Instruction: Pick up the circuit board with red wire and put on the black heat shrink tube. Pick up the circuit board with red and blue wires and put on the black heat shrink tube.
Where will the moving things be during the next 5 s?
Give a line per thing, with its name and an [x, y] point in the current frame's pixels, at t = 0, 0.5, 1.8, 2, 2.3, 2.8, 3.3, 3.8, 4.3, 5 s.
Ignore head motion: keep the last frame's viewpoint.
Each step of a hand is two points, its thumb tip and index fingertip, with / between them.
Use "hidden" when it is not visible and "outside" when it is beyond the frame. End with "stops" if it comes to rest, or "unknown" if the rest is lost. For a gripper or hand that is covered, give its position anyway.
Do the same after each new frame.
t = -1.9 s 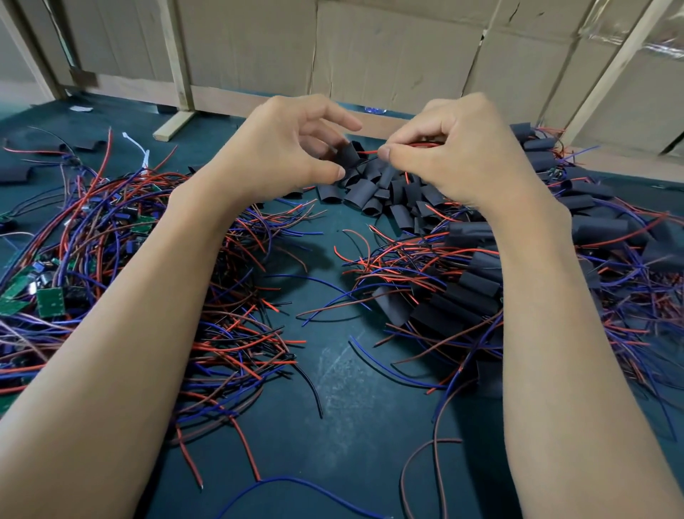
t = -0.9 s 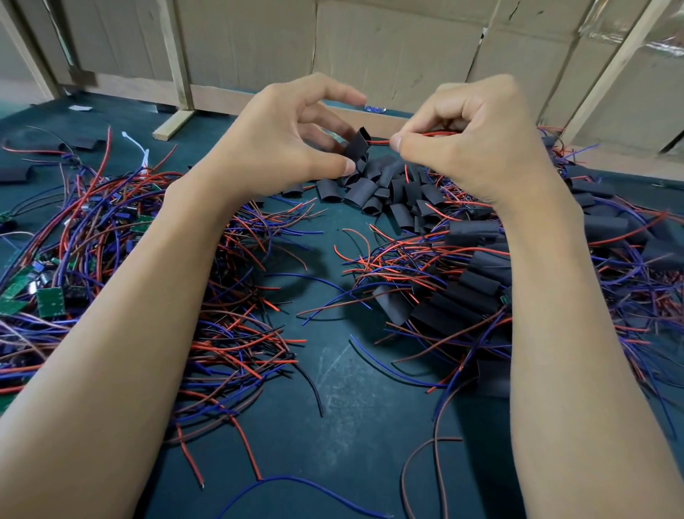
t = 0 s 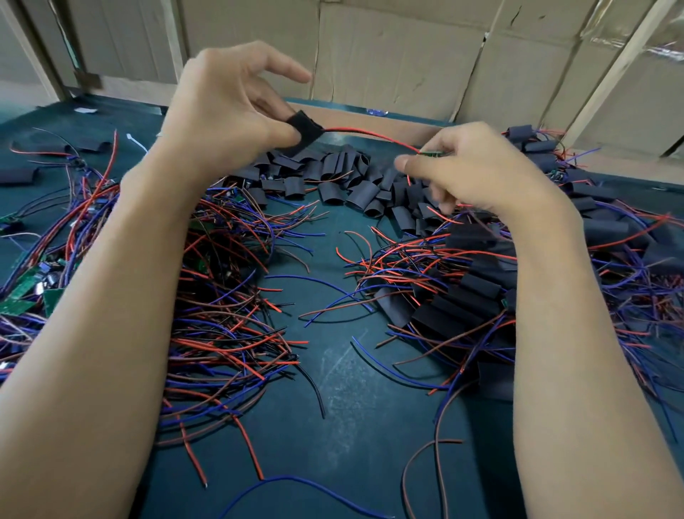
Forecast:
small green circuit board with wires: [430, 156] [381, 129] [377, 137] [438, 155] [495, 252] [495, 252] hidden hidden hidden hidden
black heat shrink tube: [302, 131] [329, 135] [368, 139] [432, 157] [491, 249] stops
small green circuit board with wires: hidden hidden hidden hidden hidden hidden hidden [355, 151] [411, 90] [498, 87]
left hand: [300, 136]/[308, 82] [327, 154]/[344, 97] [360, 156]/[375, 104] [322, 150]/[333, 123] [277, 233]/[269, 226] [311, 206]/[308, 207] [359, 139]/[369, 112] [363, 174]/[361, 165] [363, 138]/[370, 156] [296, 193]/[302, 187]
right hand: [396, 163]/[416, 174] [398, 132]/[388, 114] [380, 127]/[386, 128] [455, 125]/[459, 131] [506, 150]/[520, 173] [421, 180]/[421, 177] [341, 182]/[341, 183] [399, 97]/[391, 108] [387, 108]/[386, 131] [408, 115]/[398, 123]

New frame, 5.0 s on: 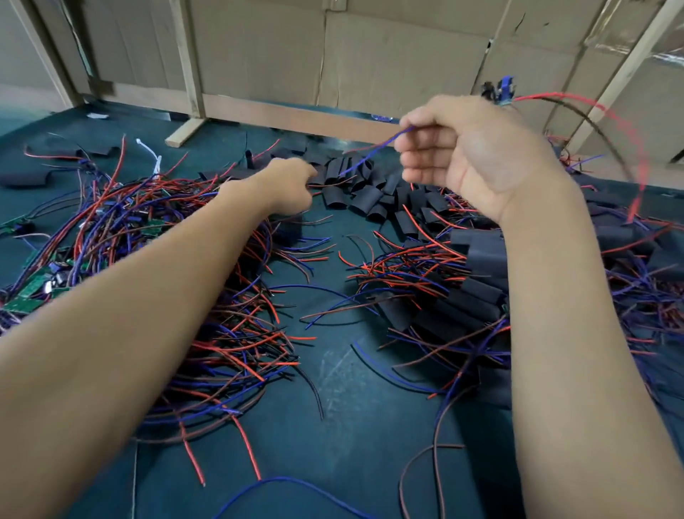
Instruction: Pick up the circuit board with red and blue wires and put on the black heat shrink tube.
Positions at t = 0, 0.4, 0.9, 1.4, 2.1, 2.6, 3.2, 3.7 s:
small green circuit board with wires: [498, 93] [499, 115] [508, 127] [483, 169] [459, 130] [444, 77] [439, 93] [434, 108]
black heat shrink tube: hidden [302, 194] [356, 184] [372, 165] [344, 152] [339, 158] stops
left hand: [300, 198]/[306, 191] [283, 197]/[285, 195] [347, 192]/[344, 200] [362, 179]/[369, 186] [344, 151]/[332, 168] [343, 158]/[335, 170] [340, 158]/[356, 150] [345, 168]/[347, 153]
right hand: [409, 121]/[399, 129] [383, 149]/[405, 147] [396, 152]/[398, 150] [385, 155]/[398, 163] [404, 127]/[390, 116] [435, 113]/[422, 85] [453, 94]/[424, 90] [445, 108]/[437, 104]

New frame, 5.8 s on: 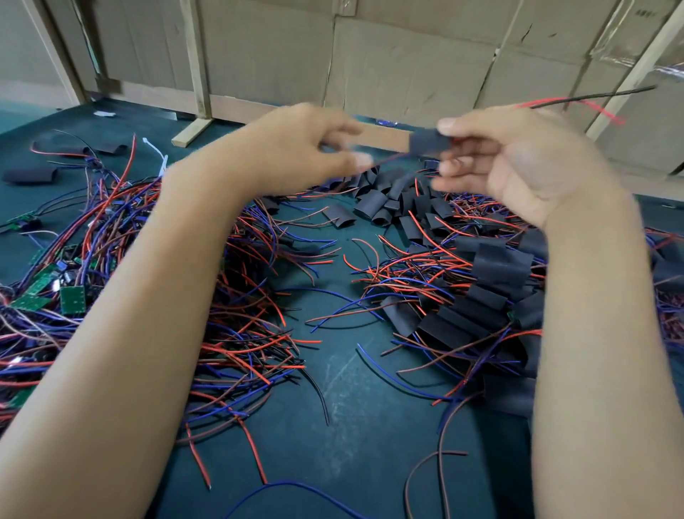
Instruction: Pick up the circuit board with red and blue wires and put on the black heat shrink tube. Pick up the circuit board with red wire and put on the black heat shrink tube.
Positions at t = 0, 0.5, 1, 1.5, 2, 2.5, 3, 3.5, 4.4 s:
small green circuit board with wires: hidden hidden hidden hidden [342, 187] [392, 148] [421, 164] [450, 181] [453, 207]

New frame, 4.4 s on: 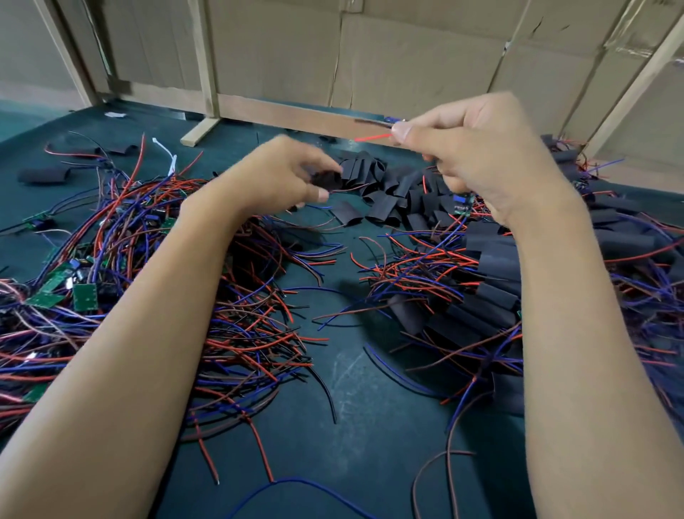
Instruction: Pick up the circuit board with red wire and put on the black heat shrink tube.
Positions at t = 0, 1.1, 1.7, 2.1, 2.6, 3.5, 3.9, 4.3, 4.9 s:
small green circuit board with wires: [462, 203] hidden hidden [430, 173] [405, 157] [364, 162] [361, 152] [383, 128] hidden
black heat shrink tube: [327, 181] [355, 146] [328, 146] [289, 136] [303, 141] [343, 163] [354, 154] [380, 128] [509, 226]
left hand: [323, 197]/[340, 171] [351, 170]/[360, 136] [328, 160]/[335, 139] [290, 149]/[297, 123] [302, 154]/[308, 133] [340, 178]/[355, 154] [354, 173]/[364, 149] [388, 147]/[394, 113] [301, 255]/[293, 236]
right hand: [396, 129]/[396, 144] [397, 149]/[397, 166] [363, 173]/[377, 178] [396, 149]/[414, 152] [400, 166]/[390, 151] [376, 158]/[384, 171] [364, 150]/[373, 159] [393, 123]/[405, 122] [506, 188]/[516, 176]

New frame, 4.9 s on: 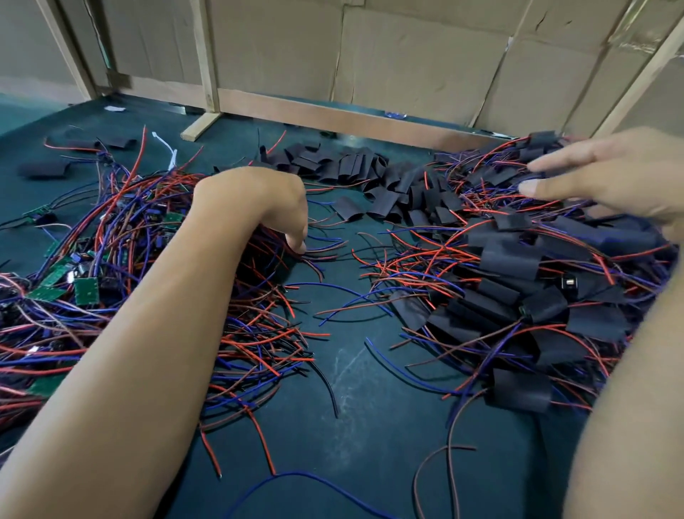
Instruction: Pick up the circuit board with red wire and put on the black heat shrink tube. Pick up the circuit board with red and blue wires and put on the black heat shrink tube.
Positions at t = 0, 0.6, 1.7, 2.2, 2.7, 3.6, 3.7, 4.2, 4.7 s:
small green circuit board with wires: hidden hidden hidden [499, 204] [458, 192] [401, 176] [388, 172] [375, 131] [368, 149]
black heat shrink tube: [347, 209] [347, 209] [350, 221] [354, 221] [381, 188] [336, 157] [347, 165] [346, 136] [344, 156]
left hand: [302, 251]/[294, 231] [324, 217]/[318, 223] [324, 228]/[362, 211] [349, 235]/[352, 212] [377, 199]/[378, 183] [334, 172]/[343, 151] [346, 180]/[357, 160] [341, 151]/[350, 124] [341, 164]/[355, 138]
right hand: [509, 183]/[519, 171] [381, 205]/[381, 214] unknown

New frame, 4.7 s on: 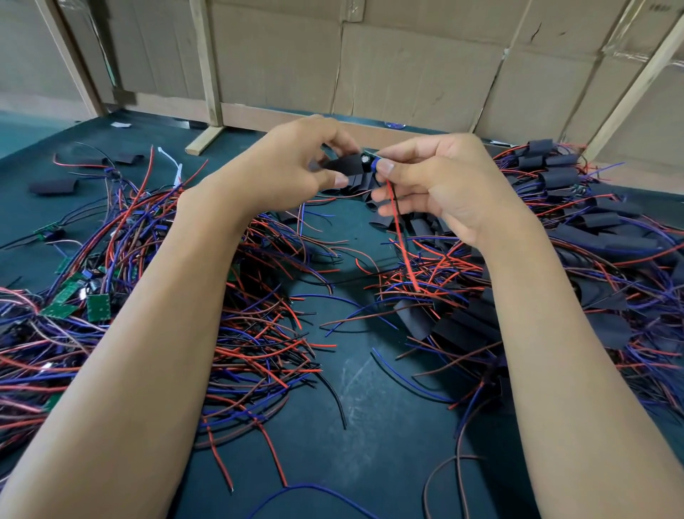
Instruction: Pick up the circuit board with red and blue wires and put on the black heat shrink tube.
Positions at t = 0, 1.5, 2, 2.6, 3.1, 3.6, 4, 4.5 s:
black heat shrink tube: [346, 169] [526, 225] stops
small green circuit board with wires: hidden hidden [287, 211] [385, 149] [423, 191] [500, 184] [507, 206] hidden
black heat shrink tube: hidden hidden hidden hidden hidden hidden [389, 201] [380, 161]
left hand: [344, 177]/[357, 152] [279, 245]/[274, 224] [330, 200]/[325, 193] [368, 70]/[358, 83] [388, 66]/[367, 128] [417, 205]/[383, 204] [386, 207]/[385, 189] [422, 172]/[406, 166]
right hand: [378, 171]/[374, 169] [514, 206]/[523, 192] [385, 221]/[370, 206] [395, 153]/[378, 148] [392, 161]/[379, 184] [494, 123]/[466, 115] [467, 129]/[459, 138] [419, 117]/[418, 140]

